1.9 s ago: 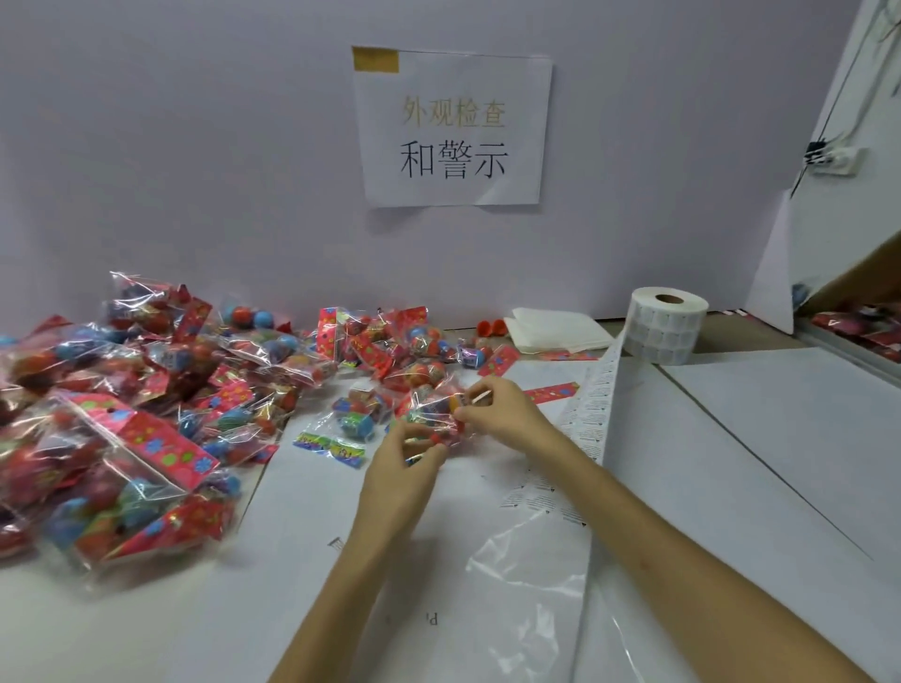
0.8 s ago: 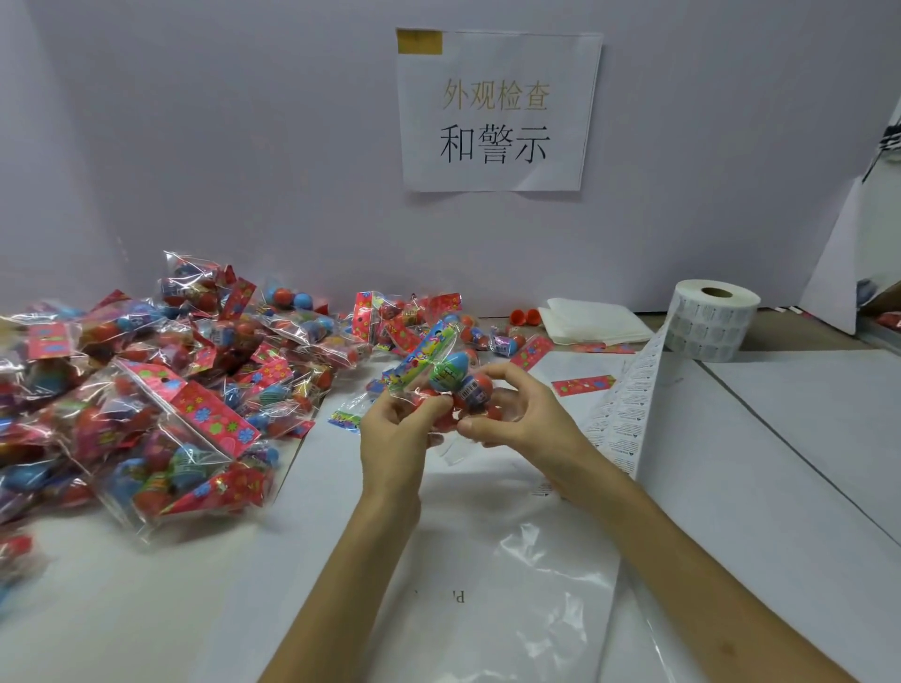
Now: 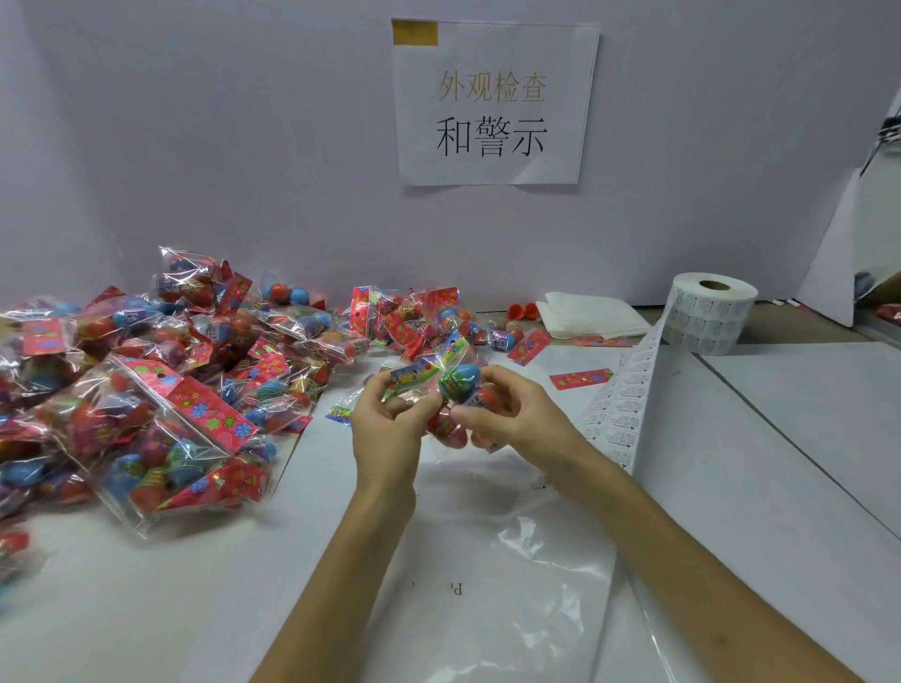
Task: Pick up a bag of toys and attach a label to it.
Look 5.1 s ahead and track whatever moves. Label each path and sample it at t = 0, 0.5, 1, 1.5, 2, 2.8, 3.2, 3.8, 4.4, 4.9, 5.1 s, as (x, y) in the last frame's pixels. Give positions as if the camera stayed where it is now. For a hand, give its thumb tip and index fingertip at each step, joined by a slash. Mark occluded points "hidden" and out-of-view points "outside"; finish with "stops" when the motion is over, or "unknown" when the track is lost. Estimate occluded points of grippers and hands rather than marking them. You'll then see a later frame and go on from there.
bag of toy eggs with green-blue header: (450, 394) (473, 421) (476, 426) (460, 428) (466, 436) (466, 408) (466, 416) (471, 419) (462, 419) (452, 404) (445, 418)
white label backing strip: (619, 408) (619, 408) (619, 408) (619, 408) (619, 408) (619, 408) (619, 408) (619, 408) (619, 408) (619, 408) (603, 441)
left hand: (439, 393)/(420, 369) (442, 377)/(451, 381) (446, 378)/(451, 379) (433, 375)/(434, 371) (444, 377)/(449, 373) (450, 383)/(450, 394) (450, 396)/(450, 393) (471, 388)/(462, 384) (446, 381)/(440, 374) (444, 403)/(409, 374) (452, 406)/(401, 367)
right hand: (451, 405)/(452, 382) (478, 379)/(475, 385) (471, 382)/(470, 380) (450, 404)/(452, 395) (445, 405)/(437, 402) (468, 403)/(465, 382) (461, 427)/(457, 390) (462, 426)/(458, 393) (470, 394)/(474, 411) (557, 363)/(563, 336) (591, 365)/(618, 322)

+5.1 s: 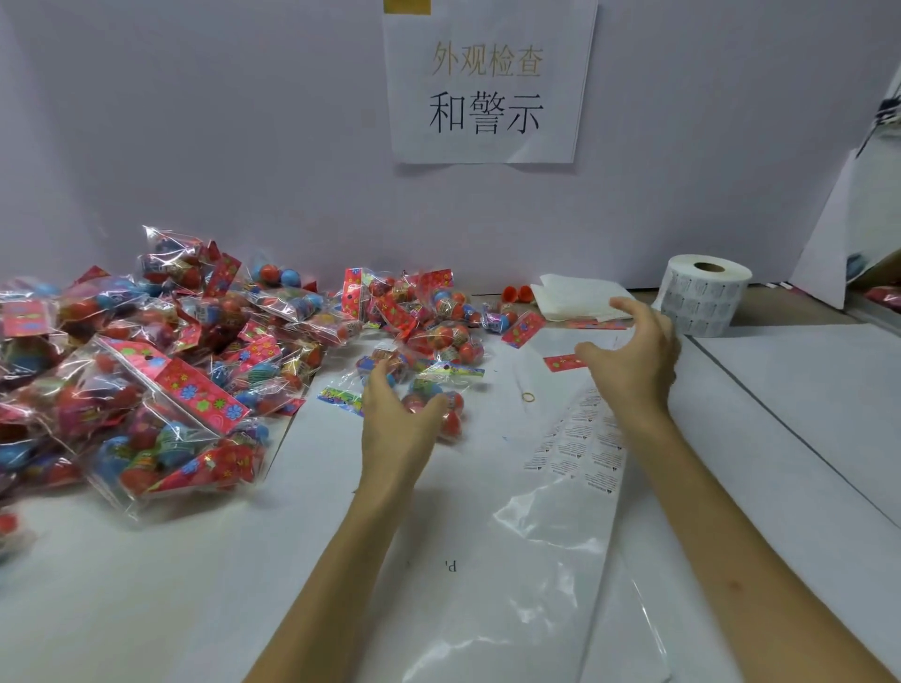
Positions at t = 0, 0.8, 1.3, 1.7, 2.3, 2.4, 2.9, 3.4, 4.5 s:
white label backing strip: (597, 420) (504, 390) (511, 395) (510, 397) (511, 398) (511, 399) (513, 398) (522, 387) (570, 376)
small white warning label: hidden hidden hidden hidden hidden (494, 409) (472, 408) (450, 357) hidden
left hand: (446, 388)/(394, 349) (492, 408)/(478, 380) (494, 412)/(488, 403) (488, 412)/(486, 413) (489, 412)/(489, 409) (487, 412)/(488, 409) (456, 395)/(469, 397) (447, 376)/(435, 349) (437, 403)/(399, 370)
right hand: (585, 346)/(613, 302) (479, 392)/(474, 387) (504, 426)/(487, 409) (500, 423)/(488, 418) (502, 424)/(490, 417) (502, 424)/(489, 419) (504, 425)/(490, 414) (566, 306)/(578, 346) (491, 365)/(493, 321)

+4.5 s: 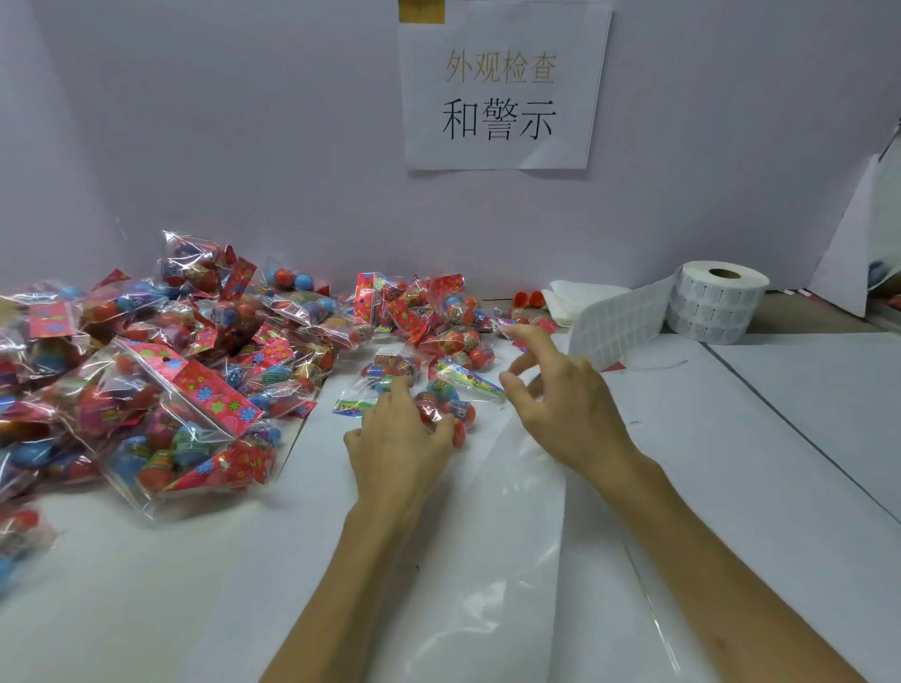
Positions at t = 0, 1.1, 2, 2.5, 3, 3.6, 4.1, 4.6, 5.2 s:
bag of toy eggs with green-blue header: (448, 400) (401, 356) (395, 361) (419, 353) (439, 356) stops
small white warning label: hidden (453, 359) (445, 361) (470, 370) (493, 384) (488, 380) (480, 377) (477, 383) (480, 390)
left hand: (447, 408)/(410, 374) (425, 366)/(432, 357) (426, 364)/(417, 355) (451, 368)/(441, 352) (468, 377)/(460, 357) (482, 374)/(462, 349) (483, 381)/(452, 350) (468, 377)/(444, 353) (475, 374)/(456, 353)
right hand: (502, 371)/(504, 326) (479, 376)/(455, 364) (474, 393)/(457, 344) (474, 364)/(488, 336) (496, 354)/(487, 362) (490, 364)/(488, 363) (482, 366)/(483, 358) (485, 365)/(479, 363) (482, 373)/(482, 373)

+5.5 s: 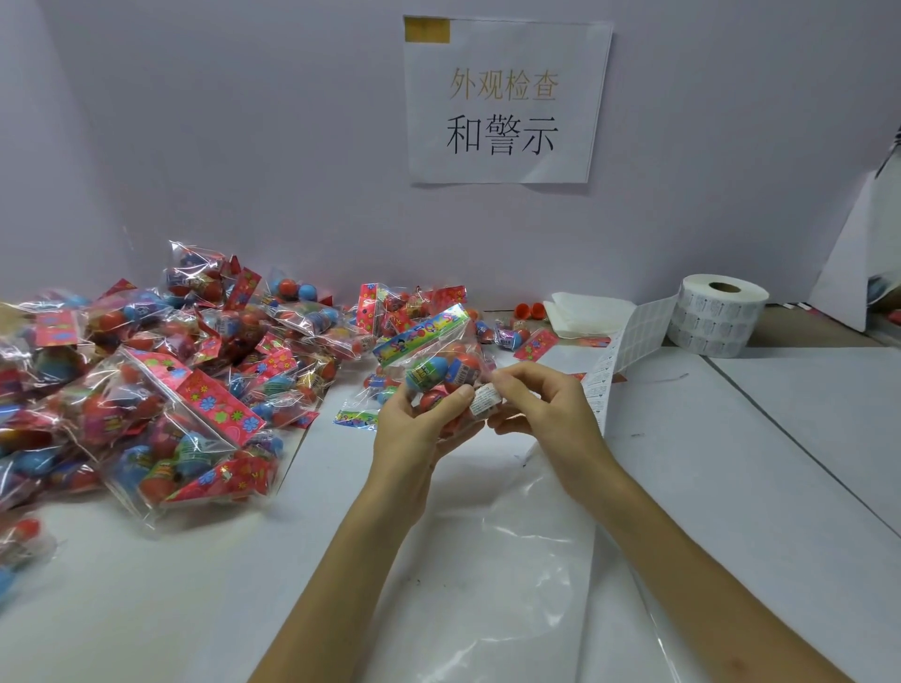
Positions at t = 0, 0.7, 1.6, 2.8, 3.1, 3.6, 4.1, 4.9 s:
bag of toy eggs with green-blue header: (439, 365) (434, 363) (476, 410) (484, 409) (509, 384) (498, 402) (506, 393) (502, 388)
small white warning label: (484, 400) (480, 395) (500, 456) (507, 447) (484, 422) (449, 384) (464, 377) (460, 379)
left hand: (472, 390)/(455, 368) (471, 385)/(454, 364) (475, 387)/(483, 392) (454, 371)/(481, 390) (472, 383)/(498, 405) (467, 406)/(443, 373) (483, 394)/(486, 389) (463, 406)/(465, 351)
right hand: (491, 377)/(483, 382) (492, 378)/(486, 370) (483, 389)/(483, 385) (503, 376)/(498, 373) (523, 388)/(522, 380) (539, 350)/(517, 346) (513, 379)/(505, 367) (521, 379)/(515, 371)

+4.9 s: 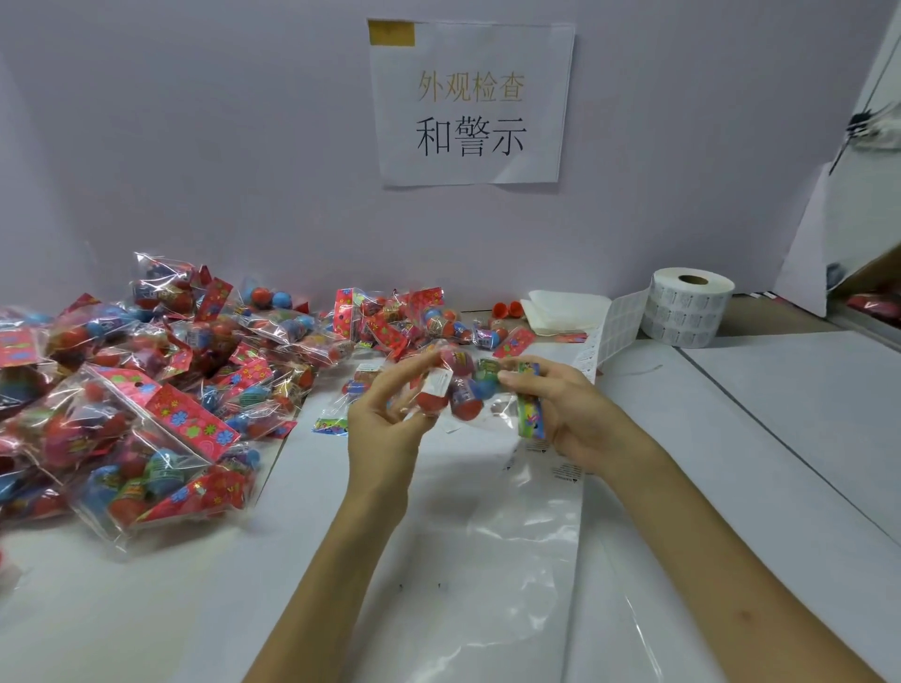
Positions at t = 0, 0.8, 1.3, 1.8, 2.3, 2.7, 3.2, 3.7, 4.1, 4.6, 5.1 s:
bag of toy eggs with red header: (438, 320) (438, 320) (438, 320) (439, 324) (435, 312) (406, 353) (448, 370) (465, 384) (459, 380) (471, 392) (473, 415)

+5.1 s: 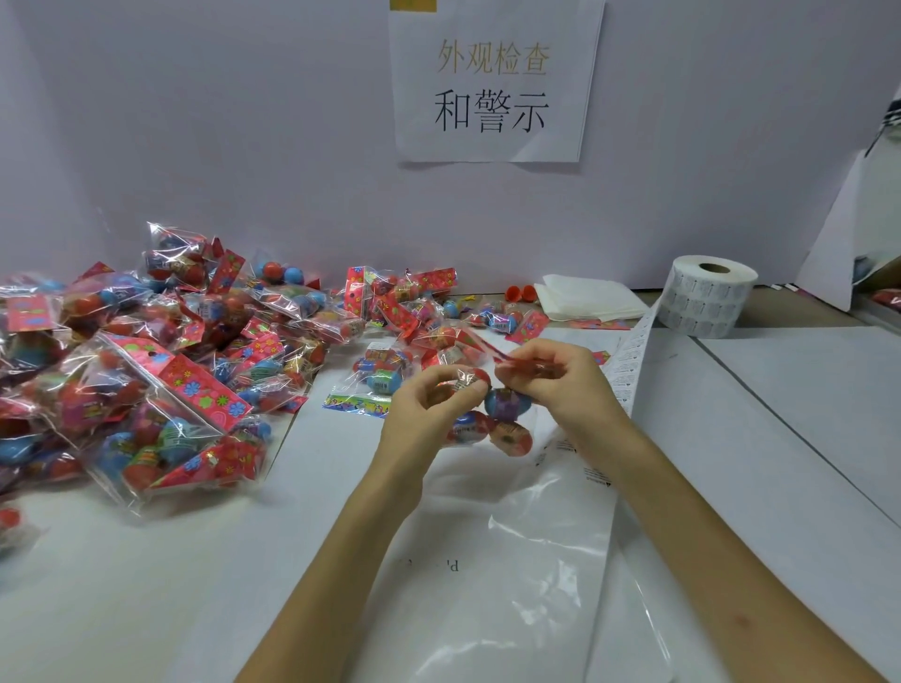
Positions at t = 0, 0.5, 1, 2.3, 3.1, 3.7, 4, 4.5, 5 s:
bag of toy eggs with red header: (486, 396) (479, 387) (447, 380) (402, 394) stops
white label backing strip: (619, 383) (619, 383) (619, 383) (523, 398) (548, 415) (548, 421) (550, 441) (513, 461) (508, 438)
small white warning label: hidden hidden hidden hidden hidden (524, 430) (504, 418) (487, 398) (479, 386)
left hand: (484, 381)/(484, 379) (457, 376)/(466, 379) (427, 364)/(424, 361) (507, 448)/(498, 381) (532, 426)/(523, 420) (508, 420)/(517, 431) (487, 405)/(498, 413) (468, 385)/(480, 394) (472, 391)/(473, 370)
right hand: (494, 372)/(498, 364) (473, 382)/(474, 384) (527, 348)/(534, 329) (506, 403)/(500, 397) (532, 436)/(520, 429) (537, 452)/(526, 443) (542, 485)/(516, 461) (510, 505)/(497, 507) (613, 309)/(598, 348)

